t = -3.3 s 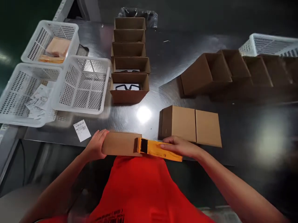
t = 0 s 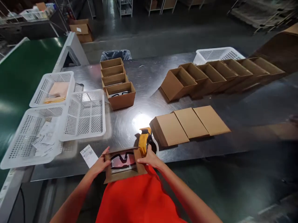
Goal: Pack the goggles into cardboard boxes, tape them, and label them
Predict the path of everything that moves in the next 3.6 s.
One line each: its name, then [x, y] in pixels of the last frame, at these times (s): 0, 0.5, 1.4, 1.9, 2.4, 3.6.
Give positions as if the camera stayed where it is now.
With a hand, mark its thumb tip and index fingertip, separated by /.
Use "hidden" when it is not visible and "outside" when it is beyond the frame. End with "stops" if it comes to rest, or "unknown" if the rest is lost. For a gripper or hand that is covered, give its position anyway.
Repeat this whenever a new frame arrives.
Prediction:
yellow tape dispenser: [145, 141] [148, 143] [148, 139] [129, 161] [126, 160] [119, 163]
small cardboard box with goggles: [123, 164] [126, 161] [125, 159] [121, 155] [117, 155] [125, 157]
left hand: [112, 156]/[108, 146] [119, 176]/[114, 160] [116, 174]/[119, 159] [110, 162]/[115, 158] [109, 153]/[109, 160] [111, 168]/[109, 157]
right hand: [136, 158]/[143, 147] [139, 156]/[146, 150] [147, 147]/[150, 149] [134, 157]/[142, 162] [129, 157]/[138, 161] [118, 158]/[129, 162]

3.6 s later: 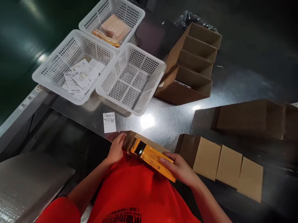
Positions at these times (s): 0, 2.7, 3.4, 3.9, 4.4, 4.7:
yellow tape dispenser: [152, 159] outside [216, 174] [183, 149] [183, 155] [184, 152]
small cardboard box with goggles: [142, 146] [192, 152] [207, 161] stops
small cardboard box with goggles: [184, 85] [184, 85] [155, 133] [147, 154] [149, 153] [150, 150]
left hand: [124, 146]/[127, 135] [193, 155]/[194, 144] [157, 145]/[157, 148] [140, 141]/[139, 132] [141, 164]/[147, 147] [144, 145]/[142, 142]
right hand: [159, 157]/[162, 165] outside [212, 184]/[207, 177] [166, 159]/[174, 153] [166, 157]/[172, 157] [172, 158]/[177, 159]

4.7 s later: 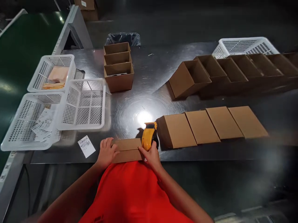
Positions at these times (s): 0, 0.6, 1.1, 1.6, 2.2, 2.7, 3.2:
yellow tape dispenser: [149, 136] [151, 138] [129, 155] [122, 155] [120, 154] [118, 155] [162, 154]
small cardboard box with goggles: [126, 151] [125, 152] [118, 148] [113, 148] [122, 148] [118, 148] [113, 151]
left hand: [117, 150]/[115, 148] [114, 164]/[118, 151] [105, 149]/[111, 150] [95, 148]/[95, 152] [108, 149]/[110, 150] [115, 164]/[105, 141] [102, 160]/[104, 140]
right hand: [141, 147]/[148, 145] [149, 146]/[151, 147] [136, 154]/[140, 157] [124, 156]/[134, 158] [120, 153]/[129, 156] [118, 153]/[126, 156] [158, 150]/[165, 154]

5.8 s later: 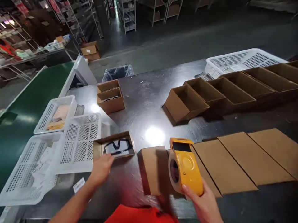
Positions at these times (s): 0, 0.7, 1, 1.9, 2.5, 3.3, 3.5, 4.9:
yellow tape dispenser: [185, 167] [134, 178] [135, 180] [129, 183] [125, 184] [107, 221] [106, 219] [95, 220]
small cardboard box with goggles: [114, 147] [114, 206] [116, 202] [109, 211] [108, 205] [108, 201] [103, 201] [120, 190]
left hand: [108, 161]/[113, 161] [88, 213]/[93, 189] [102, 200]/[93, 180] outside/[98, 207] outside/[93, 200] [87, 207]/[91, 191] [89, 205]/[93, 212] [99, 212]/[97, 191]
right hand: [181, 181]/[185, 173] [128, 201]/[138, 183] [125, 203]/[137, 186] unknown

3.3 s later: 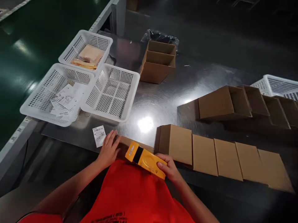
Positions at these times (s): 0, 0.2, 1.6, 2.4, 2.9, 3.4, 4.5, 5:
yellow tape dispenser: [146, 160] [144, 158] [135, 156] [169, 168] [148, 156] hidden hidden hidden
small cardboard box with goggles: [133, 149] [132, 147] [134, 146] [121, 146] [123, 147] [143, 163] [158, 133] [158, 133]
small cardboard box with goggles: [157, 67] [157, 67] [157, 67] [157, 67] [157, 67] [157, 67] [157, 67] [163, 72]
left hand: [119, 146]/[122, 137] [128, 145]/[128, 151] [116, 154]/[116, 140] [104, 149]/[113, 132] [133, 158]/[140, 141] [135, 182]/[150, 163] [161, 91]/[160, 86] [174, 74]/[166, 79]
right hand: [156, 160]/[155, 165] [154, 160]/[153, 165] [139, 155]/[145, 163] [162, 163]/[163, 166] [148, 151]/[149, 151] unknown

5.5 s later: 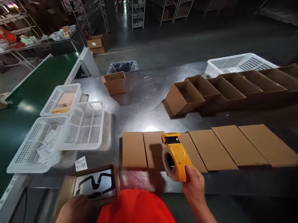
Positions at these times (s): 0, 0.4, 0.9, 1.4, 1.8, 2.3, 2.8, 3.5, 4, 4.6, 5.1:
yellow tape dispenser: [176, 157] [145, 177] [118, 171] [118, 168] [117, 169] [85, 173] [86, 182] [78, 185] [75, 182] stops
small cardboard box with goggles: [91, 188] [104, 186] [90, 182] [89, 183] [92, 177] [93, 180] [92, 173] [76, 174] [94, 171] [96, 171] [86, 173]
left hand: [87, 213]/[94, 208] [90, 196]/[96, 183] [67, 178]/[80, 165] [81, 176]/[77, 156] [86, 188]/[87, 176] [84, 177]/[87, 168] [83, 174]/[85, 162] [66, 173]/[66, 177] [85, 170]/[85, 175] [86, 190]/[87, 173] [79, 192]/[85, 163]
right hand: [185, 162]/[180, 165] [139, 193]/[145, 183] [105, 189]/[119, 175] [101, 186]/[112, 177] [107, 185]/[117, 178] [88, 180]/[95, 181] [88, 182]/[99, 186] [77, 182]/[91, 187] [73, 177]/[84, 183] stops

